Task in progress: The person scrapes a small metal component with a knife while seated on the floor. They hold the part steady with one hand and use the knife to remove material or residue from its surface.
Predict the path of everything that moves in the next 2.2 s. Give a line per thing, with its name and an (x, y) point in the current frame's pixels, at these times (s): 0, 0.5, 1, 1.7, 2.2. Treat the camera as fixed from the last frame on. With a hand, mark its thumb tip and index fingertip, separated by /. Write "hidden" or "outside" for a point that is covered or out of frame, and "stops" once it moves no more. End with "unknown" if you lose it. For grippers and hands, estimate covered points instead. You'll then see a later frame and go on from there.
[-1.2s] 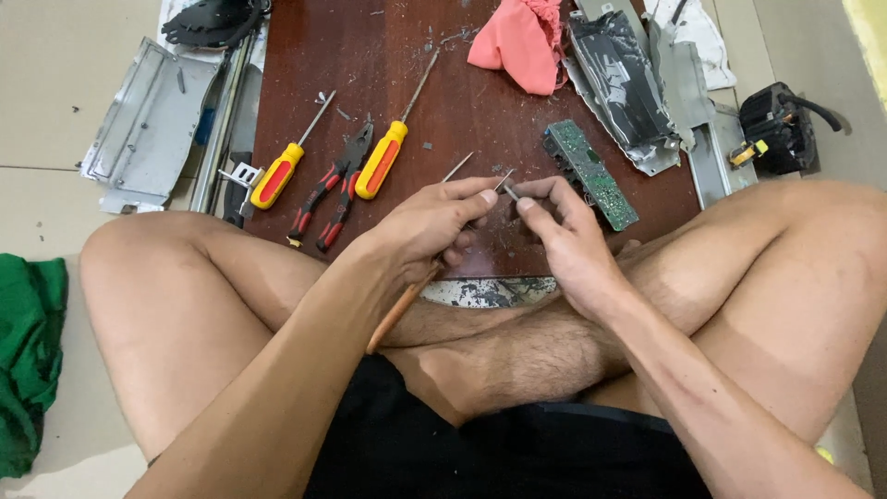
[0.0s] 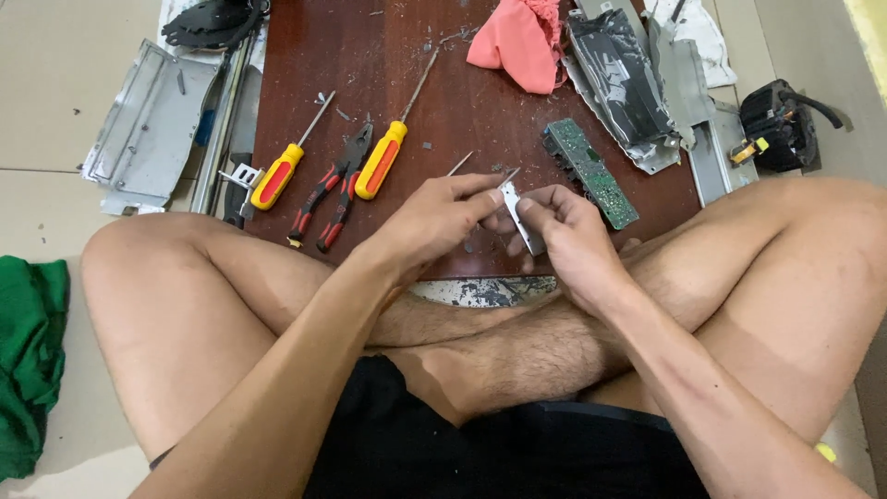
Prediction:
knife with orange-brown wooden handle: (450, 238) (460, 244) (409, 258) (447, 279) (433, 276)
left hand: (498, 198)/(503, 185) (515, 212)/(511, 189) (455, 195)/(446, 180) (502, 211)/(498, 233) (473, 194)/(470, 216)

